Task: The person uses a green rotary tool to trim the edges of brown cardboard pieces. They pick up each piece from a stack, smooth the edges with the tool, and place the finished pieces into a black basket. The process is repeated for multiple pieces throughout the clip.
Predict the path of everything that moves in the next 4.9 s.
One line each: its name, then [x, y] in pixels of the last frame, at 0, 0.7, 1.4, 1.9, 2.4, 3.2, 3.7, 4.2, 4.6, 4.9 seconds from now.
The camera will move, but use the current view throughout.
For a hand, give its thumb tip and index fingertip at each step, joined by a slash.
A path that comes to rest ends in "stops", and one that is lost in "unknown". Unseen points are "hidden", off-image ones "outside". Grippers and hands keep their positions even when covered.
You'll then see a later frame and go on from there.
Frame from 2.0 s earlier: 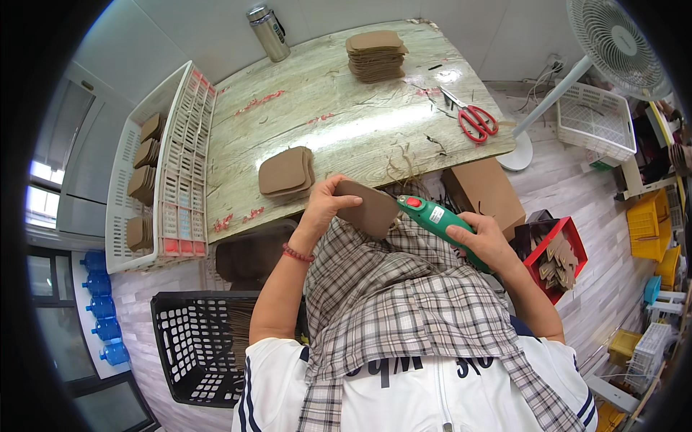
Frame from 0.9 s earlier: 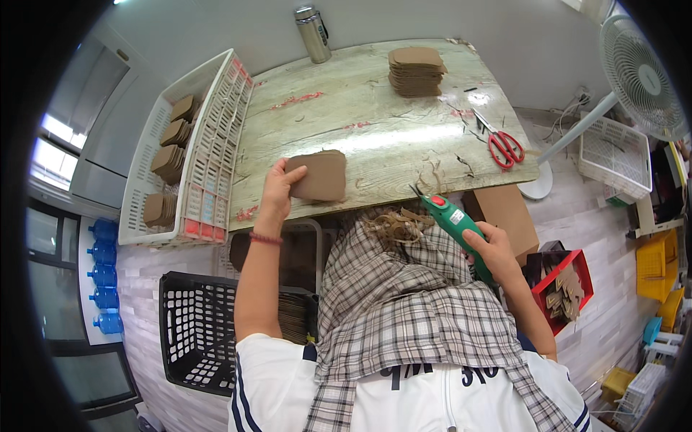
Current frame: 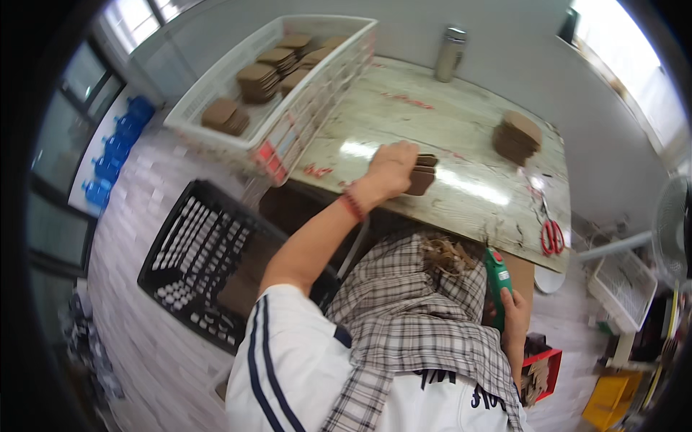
green electric trimming tool: [498, 281] [505, 272] [502, 275] [499, 275] [505, 281] [502, 287] [499, 287] [505, 287] [514, 267] [520, 256]
short stack of brown cardboard pieces: [418, 174] [189, 281] [226, 301] [233, 296] hidden hidden hidden hidden hidden hidden
tall stack of brown cardboard pieces: [517, 137] [517, 137] [517, 137] [517, 137] [517, 137] [515, 147] [501, 189] stops
brown cardboard piece: hidden hidden hidden hidden hidden hidden [492, 174] [492, 172] [491, 169] [486, 159]
left hand: [404, 176]/[407, 160] [190, 277]/[174, 284] [227, 307]/[207, 302] [231, 300]/[214, 286] [230, 235]/[206, 225] [531, 128]/[513, 130] [501, 150]/[487, 133] [481, 176]/[482, 148] [489, 173]/[482, 163] [488, 171]/[483, 157]
right hand: [505, 289]/[498, 295] [515, 281]/[505, 291] [513, 282]/[502, 292] [508, 281]/[500, 290] [509, 289]/[502, 293] [502, 298]/[501, 299] [498, 299]/[497, 298] [503, 300]/[502, 299] [513, 280]/[510, 280] [521, 269]/[514, 269]

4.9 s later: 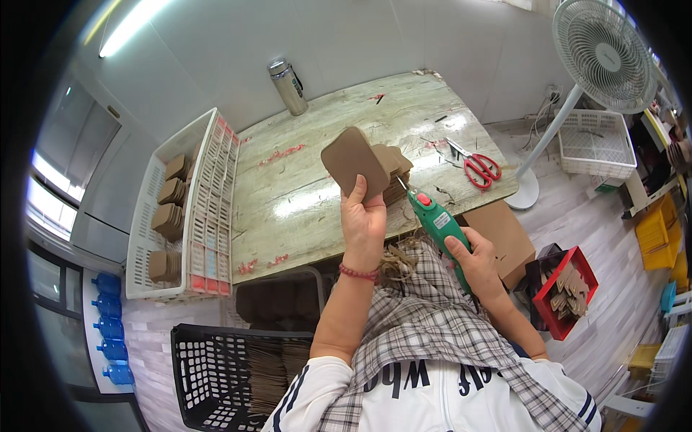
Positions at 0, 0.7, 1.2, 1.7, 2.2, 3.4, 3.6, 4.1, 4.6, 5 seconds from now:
green electric trimming tool: [441, 225] [446, 220] [462, 218] [461, 239] [454, 243] [430, 261] [416, 255] [443, 246] [450, 245] [449, 228]
brown cardboard piece: [355, 164] [382, 174] [395, 195] [390, 211] [388, 235] [383, 269] [378, 272] [311, 232] stops
left hand: [357, 177]/[351, 165] [389, 189]/[378, 172] [397, 208]/[389, 190] [380, 221]/[383, 205] [376, 239]/[379, 226] [380, 260]/[382, 246] [375, 260]/[379, 232] [334, 193]/[317, 172] [359, 180]/[343, 166] [365, 180]/[356, 166]
right hand: [447, 238]/[446, 239] [453, 233]/[450, 235] [473, 231]/[467, 235] [468, 254]/[469, 248] [463, 254]/[461, 258] [440, 272]/[442, 271] [426, 266]/[427, 266] [452, 258]/[452, 262] [457, 257]/[455, 260] [455, 242]/[454, 243]

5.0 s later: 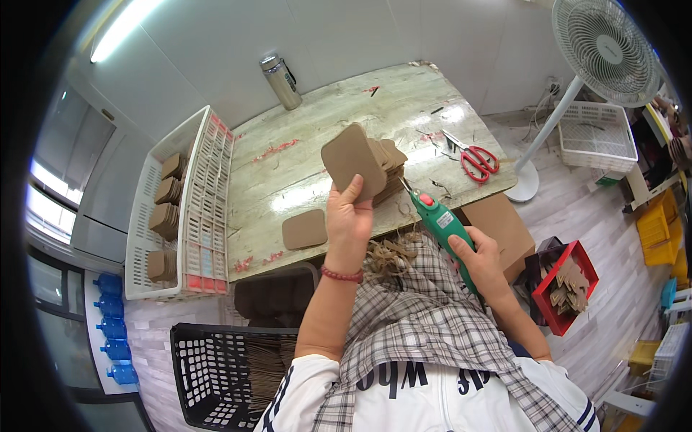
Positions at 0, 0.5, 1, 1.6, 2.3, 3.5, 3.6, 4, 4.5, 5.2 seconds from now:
green electric trimming tool: [444, 225] [449, 222] [457, 210] [458, 242] [443, 250] [426, 251] [434, 252] [441, 252] [441, 230] [441, 216]
brown cardboard piece: [354, 163] [374, 166] [396, 191] [389, 222] [353, 241] [292, 230] [303, 230] stops
brown cardboard piece: hidden hidden hidden [358, 160] [358, 160] [358, 160] [358, 160] [360, 161] [342, 161] [379, 178]
left hand: [357, 176]/[347, 162] [381, 180]/[368, 162] [403, 206]/[392, 187] [381, 234]/[384, 215] [349, 227]/[343, 216] [286, 224]/[279, 213] [293, 213]/[277, 199] [348, 172]/[334, 154] [345, 172]/[335, 161] [385, 189]/[375, 173]
right hand: [450, 239]/[450, 239] [458, 237]/[454, 239] [468, 225]/[461, 229] [465, 257]/[467, 252] [455, 259]/[452, 263] [435, 260]/[438, 266] [441, 263]/[444, 268] [449, 263]/[453, 270] [449, 243]/[447, 247] [450, 231]/[447, 233]

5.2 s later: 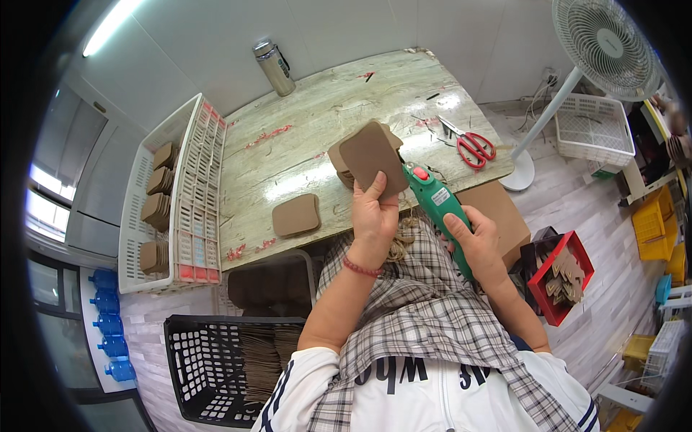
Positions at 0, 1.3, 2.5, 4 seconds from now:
green electric trimming tool: [438, 201] [441, 228] [399, 241] [435, 210]
brown cardboard piece: [374, 161] [379, 228] [365, 262] [303, 211]
left hand: [380, 173]/[370, 157] [369, 233]/[372, 215] [364, 248]/[366, 216] [357, 166]/[347, 154]
right hand: [447, 216]/[444, 218] [451, 239]/[450, 245] [409, 251]/[413, 251] [443, 225]/[442, 226]

